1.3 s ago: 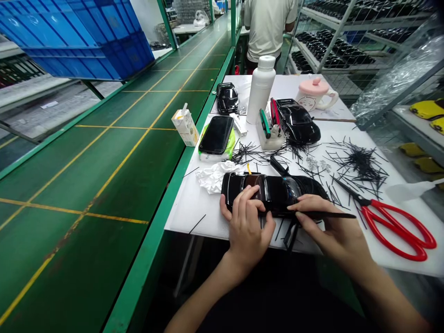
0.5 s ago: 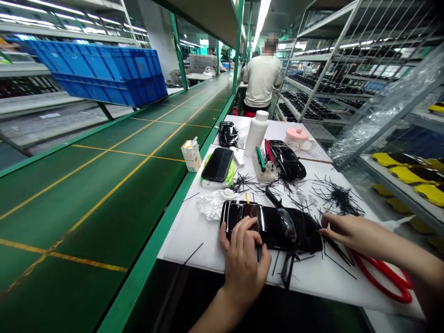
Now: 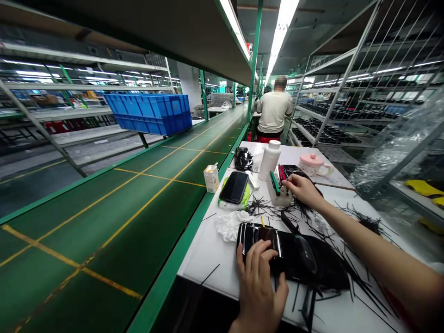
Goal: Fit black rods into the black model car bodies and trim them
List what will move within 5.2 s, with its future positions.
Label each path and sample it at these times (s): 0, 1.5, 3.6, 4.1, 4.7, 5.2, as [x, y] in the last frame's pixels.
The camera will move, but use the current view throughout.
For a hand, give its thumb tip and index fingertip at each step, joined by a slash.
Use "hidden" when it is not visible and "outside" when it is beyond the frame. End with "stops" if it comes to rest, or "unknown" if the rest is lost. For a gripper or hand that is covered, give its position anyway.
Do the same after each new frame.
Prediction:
black model car body: [291, 257] [291, 257] [291, 257] [289, 248] [287, 238] [282, 247]
black tweezers: [354, 273] [354, 273] [354, 273] [354, 273] [354, 273] [368, 253]
left hand: [277, 268]/[279, 258] [281, 270]/[280, 245] unknown
right hand: [280, 179]/[288, 185] [323, 259]/[327, 268] [282, 190]/[285, 190] [358, 276]/[342, 266] [353, 301]/[332, 315] [373, 266]/[363, 258]

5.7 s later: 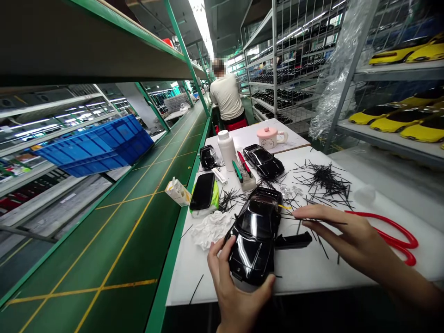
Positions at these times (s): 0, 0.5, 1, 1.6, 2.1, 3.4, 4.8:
black model car body: [256, 235] [256, 236] [257, 232] [262, 227] [258, 228] stops
black tweezers: [316, 219] [307, 227] [309, 224] [321, 224] [364, 197] [309, 216] hidden
left hand: [259, 268]/[233, 241] [260, 270]/[235, 244] [257, 271]/[235, 242] [264, 235]/[274, 213] [272, 228]/[274, 225] [273, 227]/[282, 217] [275, 213]/[271, 206]
right hand: [311, 226]/[296, 218] [307, 230]/[285, 228] [301, 229]/[289, 227] [310, 229]/[301, 228] [348, 202]/[334, 202] [295, 185]/[293, 188] [276, 207]/[279, 212]

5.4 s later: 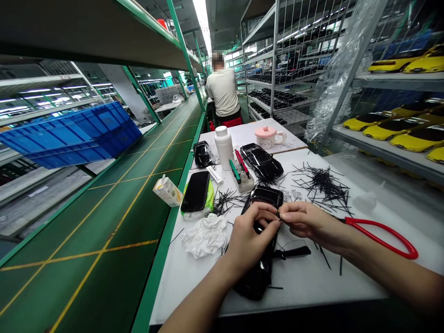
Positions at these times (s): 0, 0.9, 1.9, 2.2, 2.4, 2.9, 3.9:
thin black rod: [278, 214] [277, 218] [285, 221] [280, 221] [277, 222] [280, 226] [280, 230]
left hand: [280, 223]/[276, 214] [281, 227]/[276, 212] [273, 225]/[279, 223] [274, 223]/[275, 222] [274, 224]/[274, 222] [271, 224]/[274, 213] [272, 223]/[276, 212]
right hand: [280, 216]/[283, 221] [279, 219]/[282, 223] [293, 217]/[296, 222] [281, 229]/[280, 222] [280, 224]/[281, 228] [285, 229]/[285, 233] [283, 234]/[283, 240]

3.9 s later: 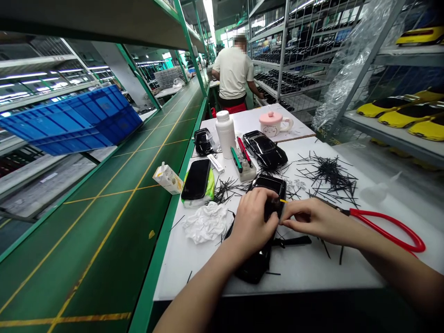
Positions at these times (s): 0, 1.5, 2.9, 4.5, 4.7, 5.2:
red-handled scissors: [375, 224] [375, 224] [375, 224] hidden [358, 244] [350, 245]
thin black rod: [280, 220] [273, 228] [285, 222] [285, 211] stops
left hand: [271, 213]/[276, 202] [262, 201]/[264, 193] [284, 223]/[279, 221] [277, 215]/[265, 219] stops
right hand: [282, 223]/[282, 229] [282, 230]/[275, 233] [291, 218]/[286, 225] unknown

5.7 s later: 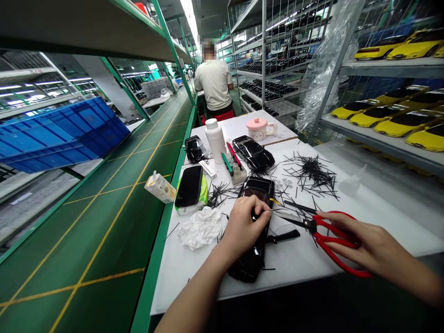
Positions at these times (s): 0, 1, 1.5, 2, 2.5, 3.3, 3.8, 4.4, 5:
red-handled scissors: [327, 233] [356, 212] [359, 213] stops
translucent glue bottle: [349, 187] [349, 187] [349, 187] [349, 187] [327, 196] [289, 211] [288, 211] [288, 211] [323, 203]
thin black rod: [273, 211] [272, 209] hidden hidden hidden [263, 213] stops
left hand: [267, 213]/[255, 217] [266, 212]/[258, 218] [264, 209]/[259, 217] [264, 219]/[262, 227] [264, 212]/[258, 214] [262, 209]/[252, 212] stops
right hand: [327, 241]/[316, 217] [358, 214]/[350, 201] [283, 232]/[280, 231] [288, 244]/[285, 240] unknown

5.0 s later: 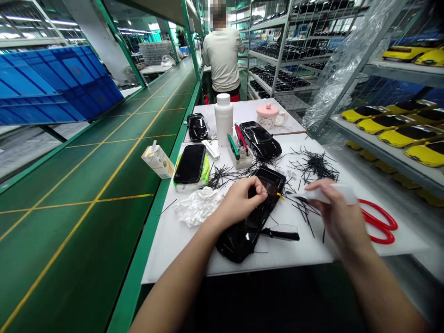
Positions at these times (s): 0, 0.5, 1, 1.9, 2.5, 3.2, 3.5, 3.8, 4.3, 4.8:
black tweezers: [305, 201] [305, 201] [314, 191] [332, 195] [310, 203] [300, 200] stops
translucent glue bottle: [333, 194] [352, 180] stops
thin black rod: [268, 196] hidden hidden [277, 203] [268, 216] [269, 212] stops
left hand: [266, 195]/[256, 196] [269, 201]/[264, 205] [267, 204]/[265, 207] [268, 204]/[263, 208] [257, 194]/[255, 194] [260, 194]/[257, 196] stops
right hand: [316, 183]/[307, 189] [346, 180]/[353, 175] [322, 204]/[315, 197] [294, 200]/[294, 200] [281, 211]/[280, 215] [275, 208]/[274, 212] stops

